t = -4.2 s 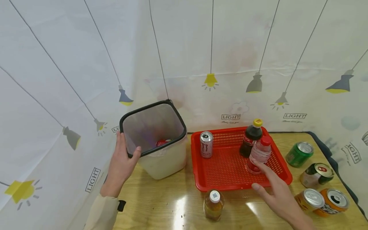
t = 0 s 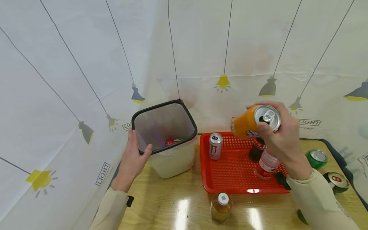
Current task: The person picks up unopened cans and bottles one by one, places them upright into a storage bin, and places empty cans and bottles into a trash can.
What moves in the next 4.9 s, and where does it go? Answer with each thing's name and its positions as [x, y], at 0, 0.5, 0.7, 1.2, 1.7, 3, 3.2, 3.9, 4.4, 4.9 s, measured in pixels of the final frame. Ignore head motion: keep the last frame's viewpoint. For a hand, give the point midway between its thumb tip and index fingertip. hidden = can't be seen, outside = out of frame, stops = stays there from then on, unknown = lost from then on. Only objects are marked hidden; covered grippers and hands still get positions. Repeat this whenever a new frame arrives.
orange soda can: [255, 122] [200, 117] [185, 118] [177, 127] hidden hidden hidden hidden hidden hidden
right hand: [252, 112] [200, 112] [183, 114] [174, 123] [181, 120] [255, 158] [256, 161] [255, 167] [233, 182] [217, 192]

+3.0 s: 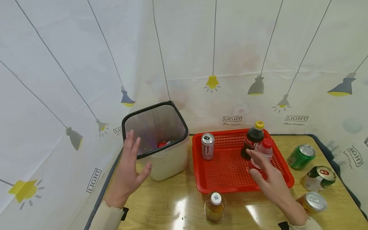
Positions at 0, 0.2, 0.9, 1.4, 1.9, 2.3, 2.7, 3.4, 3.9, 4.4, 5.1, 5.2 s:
amber drink bottle with white cap: [214, 208] [214, 208] [214, 208] [214, 208] [214, 208] [215, 207] [215, 206] [225, 190] [231, 151] [228, 137] [226, 142] [226, 142]
left hand: [148, 149] [167, 161] [200, 172] stops
right hand: [245, 156] [247, 159] [246, 165] [225, 182] [210, 192] [206, 194] [206, 197] [217, 180] [224, 143] [224, 128] [224, 131] [223, 132]

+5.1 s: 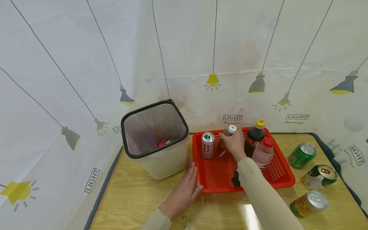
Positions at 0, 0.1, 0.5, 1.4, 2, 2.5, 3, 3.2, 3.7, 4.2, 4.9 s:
right hand: [224, 130] [224, 131] [221, 133] [225, 122] [238, 132] [278, 148] [309, 162] [314, 166] [310, 177] [305, 183] [299, 187]

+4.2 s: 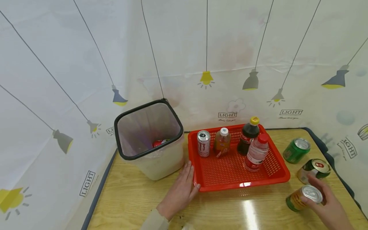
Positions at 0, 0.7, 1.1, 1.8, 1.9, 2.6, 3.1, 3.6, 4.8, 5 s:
slim yellow and green can: [303, 199] [303, 198] [305, 197] [297, 182] [294, 180] [249, 163] [222, 155] [207, 153] [206, 158] [206, 158]
right hand: [300, 178] [294, 182] [299, 182] [290, 169] [286, 167] [241, 153] [218, 146] [202, 147] [200, 151] [200, 151]

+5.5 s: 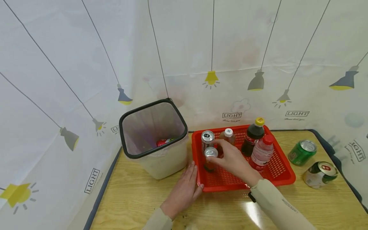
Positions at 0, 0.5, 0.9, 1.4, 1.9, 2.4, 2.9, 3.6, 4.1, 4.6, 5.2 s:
dark green and white can with gold lid: [320, 174] [320, 174] [320, 174] [320, 174] [320, 174] [320, 174] [324, 176] [323, 176] [334, 176] [347, 172] [343, 171]
right hand: [209, 149] [226, 151] [244, 153] [286, 152] [321, 153] [329, 156] [323, 162] [321, 165] [332, 166] [347, 158] [331, 154]

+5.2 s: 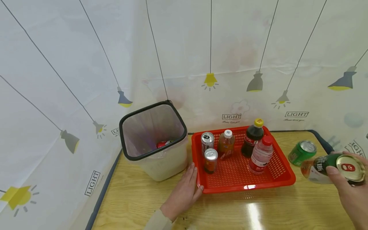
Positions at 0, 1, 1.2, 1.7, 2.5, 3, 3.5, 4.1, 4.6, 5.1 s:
dark green and white can with gold lid: [332, 170] [251, 158] [242, 158] [229, 161] stops
right hand: [329, 154] [246, 148] [236, 149] [225, 151] [224, 154] [223, 158] [225, 161] [251, 155] [297, 144] [310, 137]

